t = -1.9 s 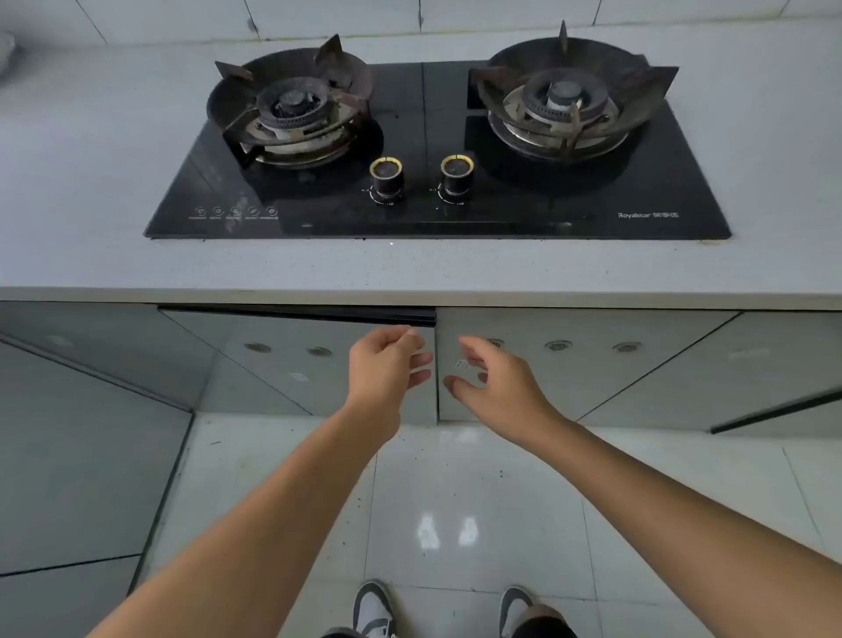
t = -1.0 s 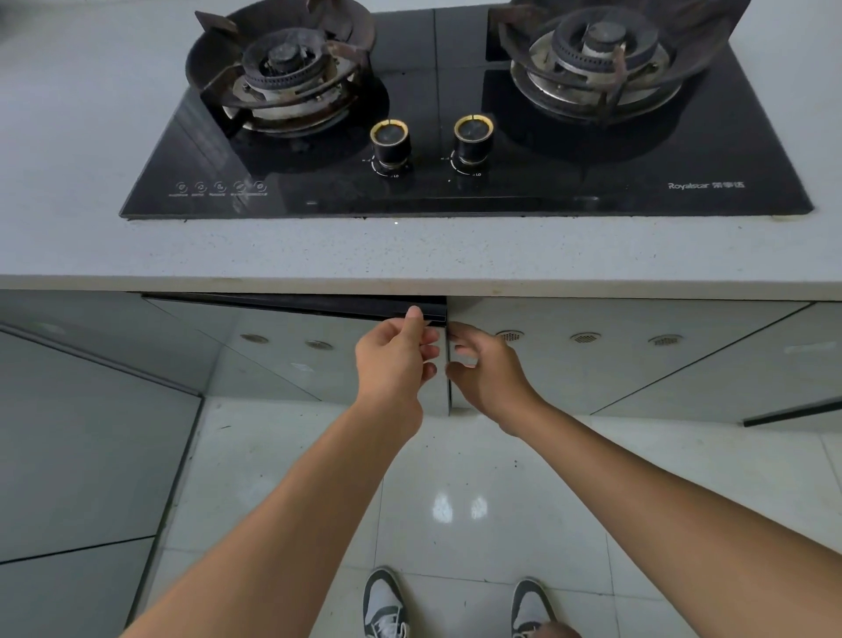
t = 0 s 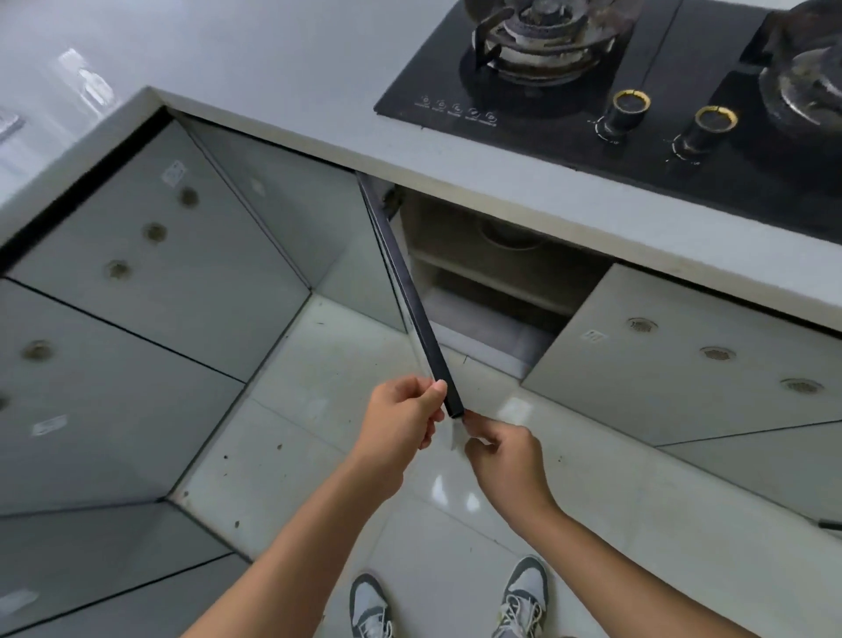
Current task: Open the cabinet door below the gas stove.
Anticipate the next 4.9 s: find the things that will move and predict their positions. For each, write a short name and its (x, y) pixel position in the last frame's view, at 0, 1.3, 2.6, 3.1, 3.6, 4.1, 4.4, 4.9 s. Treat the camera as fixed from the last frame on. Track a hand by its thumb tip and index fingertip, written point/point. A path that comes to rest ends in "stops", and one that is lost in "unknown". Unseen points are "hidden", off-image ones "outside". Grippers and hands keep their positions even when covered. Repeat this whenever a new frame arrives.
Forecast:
grey cabinet door with black trim: (410, 309) (335, 309) (316, 320) stops
grey cabinet door with black trim: (697, 368) (697, 368) (697, 368) (700, 396) (707, 399) (712, 411) (732, 418) (747, 471)
left hand: (442, 384)/(438, 409) (177, 352)/(172, 368) (551, 334)/(550, 320) (582, 293)/(591, 291) (577, 304)/(585, 311) (565, 371)/(594, 348) (575, 439)/(601, 411) (657, 618)/(700, 592)
right hand: (477, 446)/(452, 411) (174, 447)/(209, 386) (667, 330)/(661, 322) (646, 268)/(649, 254) (638, 284)/(643, 279) (642, 354)/(634, 342) (665, 427)/(649, 411) (790, 628)/(767, 611)

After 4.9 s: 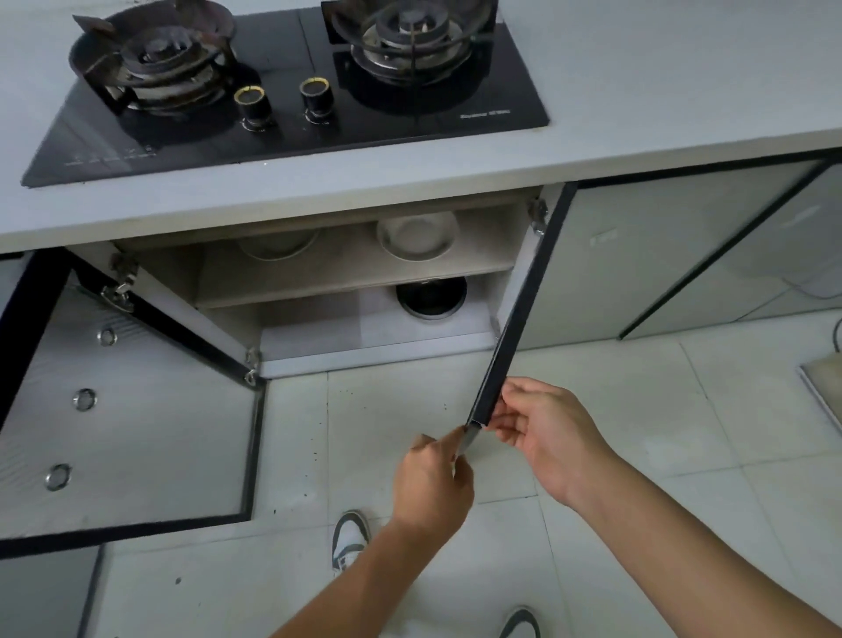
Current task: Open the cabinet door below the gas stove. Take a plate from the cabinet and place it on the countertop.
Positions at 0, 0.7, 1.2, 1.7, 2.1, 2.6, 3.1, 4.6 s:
grey cabinet door with black trim: (520, 322) (609, 342) (592, 325) stops
left hand: (457, 454)/(476, 416) (709, 494)/(715, 434) (620, 420)/(602, 383) (445, 365)/(428, 312) (374, 339)/(369, 294) (373, 306)/(367, 274) (391, 301)/(385, 272) (380, 238)/(373, 236)
right hand: (501, 394)/(480, 392) (767, 377)/(807, 423) (676, 336)/(667, 315) (455, 369)/(456, 321) (402, 333)/(405, 297) (403, 303)/(409, 272) (428, 299)/(433, 275) (456, 240)/(450, 241)

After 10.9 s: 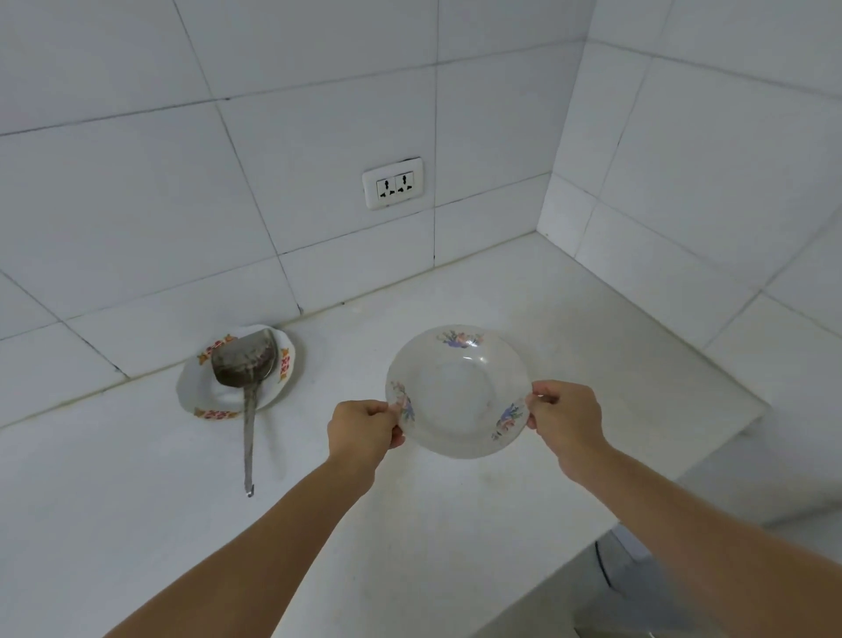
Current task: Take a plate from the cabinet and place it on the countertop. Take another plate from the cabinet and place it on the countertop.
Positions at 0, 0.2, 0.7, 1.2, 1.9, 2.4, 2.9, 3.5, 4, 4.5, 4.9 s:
white plate with pink and blue flowers: (459, 391) (446, 357) (430, 317) stops
left hand: (395, 407)/(403, 417) (388, 373)/(398, 374) (387, 336)/(397, 331) (388, 329)/(395, 326) (390, 346)/(402, 338) (391, 338)/(395, 337) (392, 309)/(376, 314) (421, 315)/(393, 285) (396, 427)/(361, 382) (312, 606)/(262, 531) outside
right hand: (536, 405)/(522, 410) (512, 364)/(503, 369) (480, 316)/(480, 321) (478, 311)/(469, 313) (469, 302)/(461, 301) (472, 304)/(462, 305) (464, 289)/(466, 279) (454, 313)/(435, 285) (416, 426)/(392, 374) (340, 603)/(314, 512) outside

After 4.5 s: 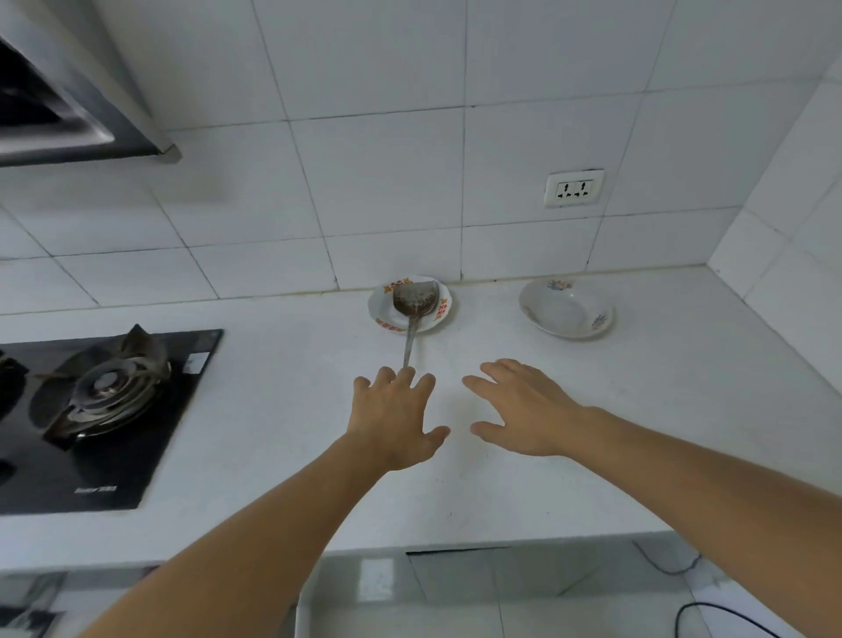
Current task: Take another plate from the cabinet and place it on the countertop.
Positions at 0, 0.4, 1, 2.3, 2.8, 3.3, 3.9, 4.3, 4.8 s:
left hand: (449, 422)/(429, 374) (365, 495)/(331, 442) outside outside outside outside outside outside/(4, 520) outside
right hand: (471, 419)/(465, 371) (383, 488)/(372, 428) outside outside outside outside (3, 565)/(26, 537) (53, 535)/(67, 519) (77, 496)/(67, 508)

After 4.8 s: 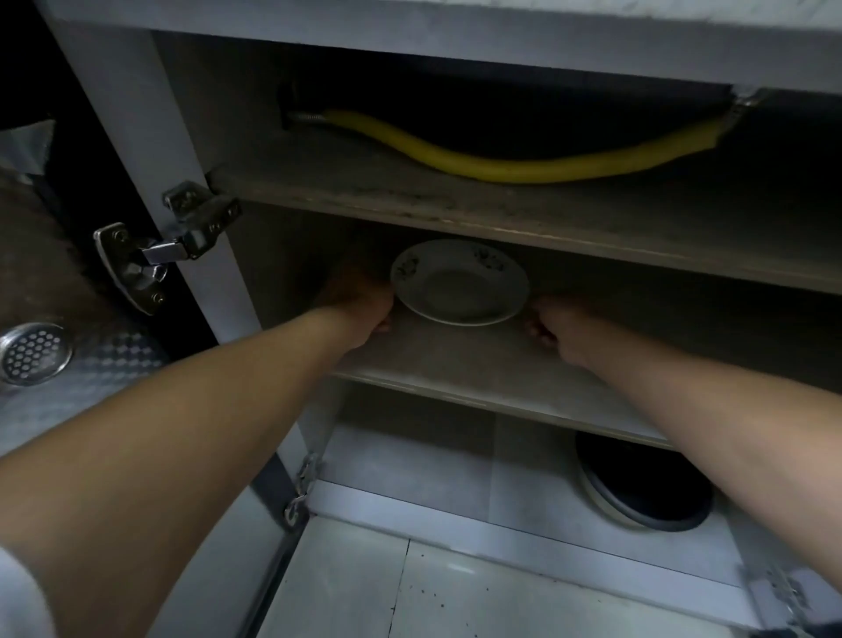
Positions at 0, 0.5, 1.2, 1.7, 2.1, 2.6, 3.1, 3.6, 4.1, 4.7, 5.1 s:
white plate with pink flowers and dark leaves: (460, 281) (460, 281) (475, 290) (474, 352) (447, 431) hidden hidden hidden hidden hidden hidden
left hand: (398, 273)/(393, 291) (407, 288)/(404, 274) (416, 307)/(412, 295) (369, 384)/(366, 373) (311, 572)/(325, 552) unknown
right hand: (529, 299)/(527, 310) (518, 303)/(518, 305) (539, 309)/(540, 309) (566, 383)/(558, 379) (590, 456)/(573, 443) unknown

